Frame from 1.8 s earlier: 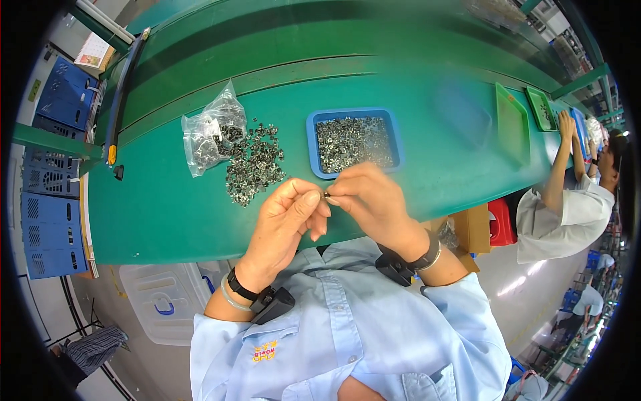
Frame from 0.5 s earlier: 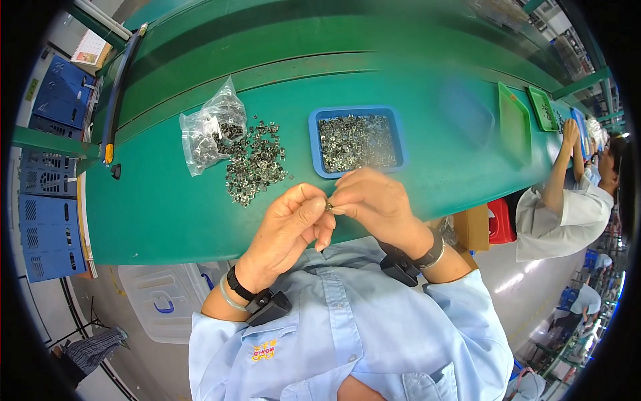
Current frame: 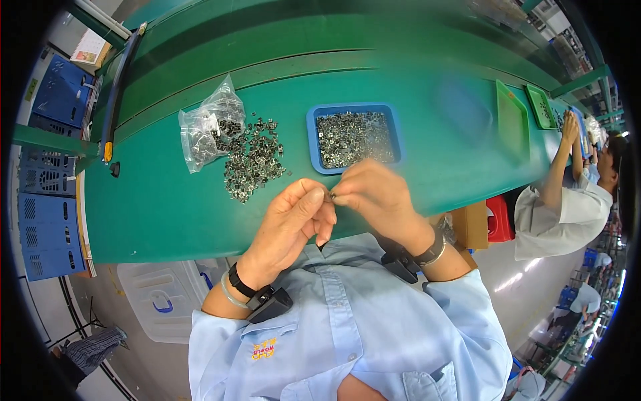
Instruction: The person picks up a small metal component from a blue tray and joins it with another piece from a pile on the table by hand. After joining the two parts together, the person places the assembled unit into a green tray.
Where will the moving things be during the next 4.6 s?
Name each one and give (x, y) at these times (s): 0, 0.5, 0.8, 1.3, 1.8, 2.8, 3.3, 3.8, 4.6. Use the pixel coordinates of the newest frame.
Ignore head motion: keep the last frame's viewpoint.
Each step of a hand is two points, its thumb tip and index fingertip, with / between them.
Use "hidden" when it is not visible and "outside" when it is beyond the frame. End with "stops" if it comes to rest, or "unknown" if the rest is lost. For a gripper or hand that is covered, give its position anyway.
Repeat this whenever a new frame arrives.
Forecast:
small metal component: hidden hidden (287, 172) (308, 196) (317, 193) (321, 191) (320, 204) (323, 202) (324, 199)
left hand: (315, 191)/(325, 200) (258, 209)/(267, 211) (262, 204)/(271, 204) (294, 192)/(307, 194) (305, 190)/(317, 192) (308, 187)/(315, 194) (306, 196)/(313, 203) (312, 195)/(314, 203) (314, 194)/(317, 202)
right hand: (340, 199)/(342, 190) (321, 171)/(315, 158) (298, 178)/(290, 167) (314, 205)/(311, 192) (327, 198)/(327, 187) (329, 196)/(331, 188) (325, 208)/(328, 198) (329, 204)/(328, 199) (330, 202)/(332, 195)

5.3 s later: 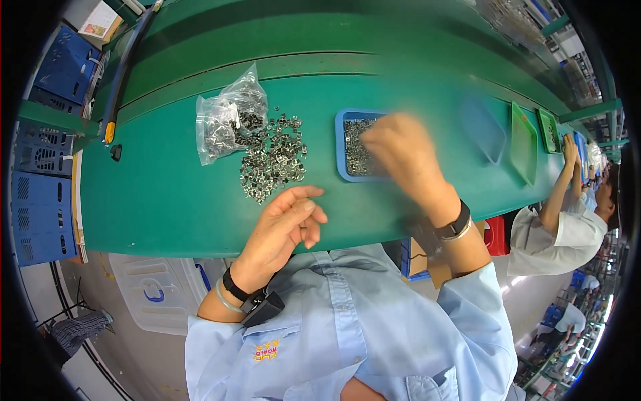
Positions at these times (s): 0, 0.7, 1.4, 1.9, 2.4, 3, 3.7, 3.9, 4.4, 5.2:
small metal component: hidden (320, 163) (325, 175) (310, 169) (328, 161) (336, 184) (341, 191) (343, 193) (346, 198) (353, 198)
left hand: (308, 202)/(320, 195) (300, 186)/(316, 182) (314, 172)/(322, 176) (297, 166)/(305, 168) (315, 174)/(317, 157) (324, 187)/(330, 180) (329, 193)/(337, 188) (331, 192)/(338, 190) (334, 193)/(338, 196) (340, 196)/(344, 201)
right hand: (377, 142)/(375, 133) (327, 173)/(326, 164) (329, 181)/(331, 169) (321, 179)/(321, 169) (336, 165)/(331, 163) (341, 190)/(344, 174) (346, 196)/(353, 186) (350, 199)/(354, 189) (353, 203)/(354, 196) (355, 205)/(361, 196)

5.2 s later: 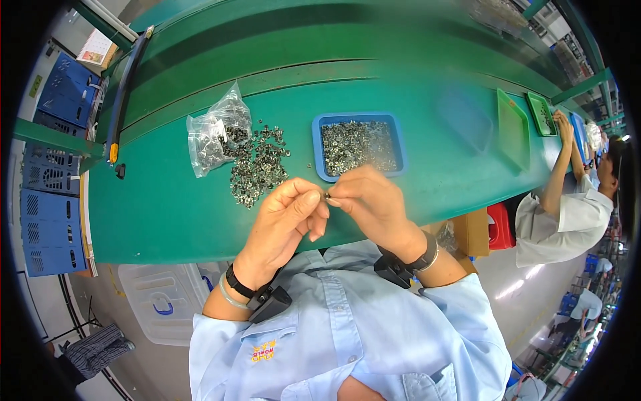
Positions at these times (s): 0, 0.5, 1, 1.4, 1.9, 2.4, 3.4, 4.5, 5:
small metal component: (309, 166) (309, 166) (309, 166) (309, 166) (309, 166) hidden hidden (323, 204) (325, 203)
left hand: (313, 193)/(319, 199) (310, 196)/(315, 201) (317, 193)/(322, 199) (321, 197)/(324, 198) (313, 207)/(318, 208) (282, 219)/(289, 221) (312, 195)/(320, 198) (315, 198)/(318, 204) (311, 199)/(320, 204)
right hand: (332, 202)/(335, 193) (329, 210)/(328, 201) (331, 205)/(332, 198) (331, 204)/(336, 196) (376, 154)/(374, 148) (316, 165)/(313, 154) (325, 212)/(304, 182) (331, 208)/(331, 200) (329, 209)/(331, 202)

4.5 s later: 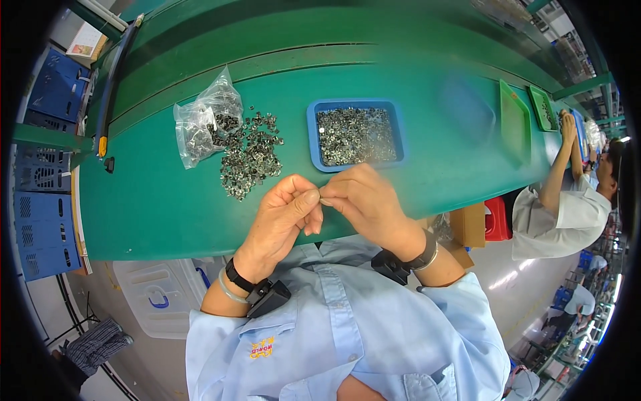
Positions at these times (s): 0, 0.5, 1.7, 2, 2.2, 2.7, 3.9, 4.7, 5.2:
small metal component: hidden hidden hidden (283, 140) (285, 158) (310, 185) (322, 190) (322, 199) (324, 195)
left hand: (311, 190)/(314, 197) (306, 193)/(317, 197) (278, 199)/(286, 201) (269, 198)/(277, 200) (266, 187)/(276, 188) (296, 183)/(307, 184) (313, 186)/(315, 190) (308, 190)/(313, 198) (311, 186)/(317, 197)
right hand: (328, 201)/(328, 193) (326, 202)/(328, 195) (310, 135)/(311, 129) (293, 145)/(291, 137) (295, 166)/(293, 155) (318, 193)/(319, 182) (330, 197)/(330, 188) stops

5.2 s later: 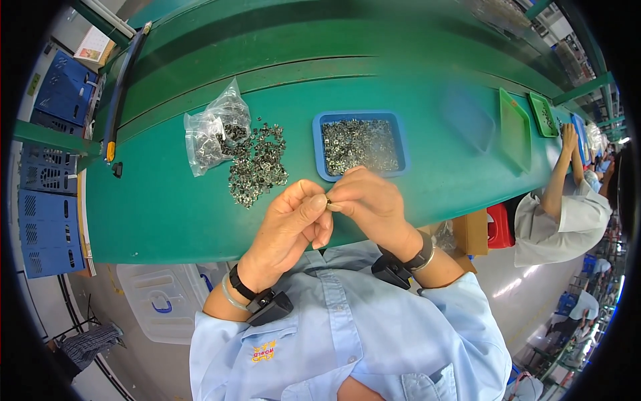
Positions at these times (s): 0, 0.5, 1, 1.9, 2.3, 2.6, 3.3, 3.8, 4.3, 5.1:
blue plastic tray of metal parts: (360, 144) (360, 144) (360, 144) (360, 144) (360, 144) (360, 144) (360, 144) (355, 144) (353, 111) (353, 111)
small metal component: hidden hidden hidden hidden hidden hidden (290, 167) (291, 191) (308, 187) (333, 197)
left hand: (317, 194)/(322, 205) (320, 196)/(325, 209) (323, 197)/(328, 210) (307, 195)/(316, 197) (278, 192)/(291, 179) (263, 194)/(277, 179) (281, 176)/(289, 174) (284, 191)/(293, 193) (297, 185)/(315, 184) (324, 193)/(331, 196)
right hand: (332, 205)/(332, 200) (335, 211)/(336, 204) (335, 210)/(337, 203) (368, 151)/(364, 144) (296, 124)/(281, 122) (302, 122)/(291, 117) (304, 172)/(299, 160) (373, 183)/(369, 169) (334, 190)/(332, 173) (341, 200)/(342, 191)

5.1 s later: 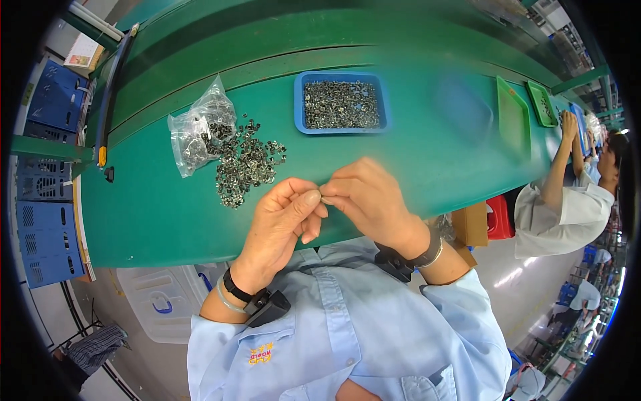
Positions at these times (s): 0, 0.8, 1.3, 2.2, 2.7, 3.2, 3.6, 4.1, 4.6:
right hand: (329, 197)/(329, 188) (329, 195)/(331, 188) (323, 208)/(327, 202) (329, 201)/(333, 194) (329, 203)/(332, 196) (334, 200)/(335, 195) (334, 201)/(337, 198) (353, 114)/(349, 107) (297, 162)/(293, 155)

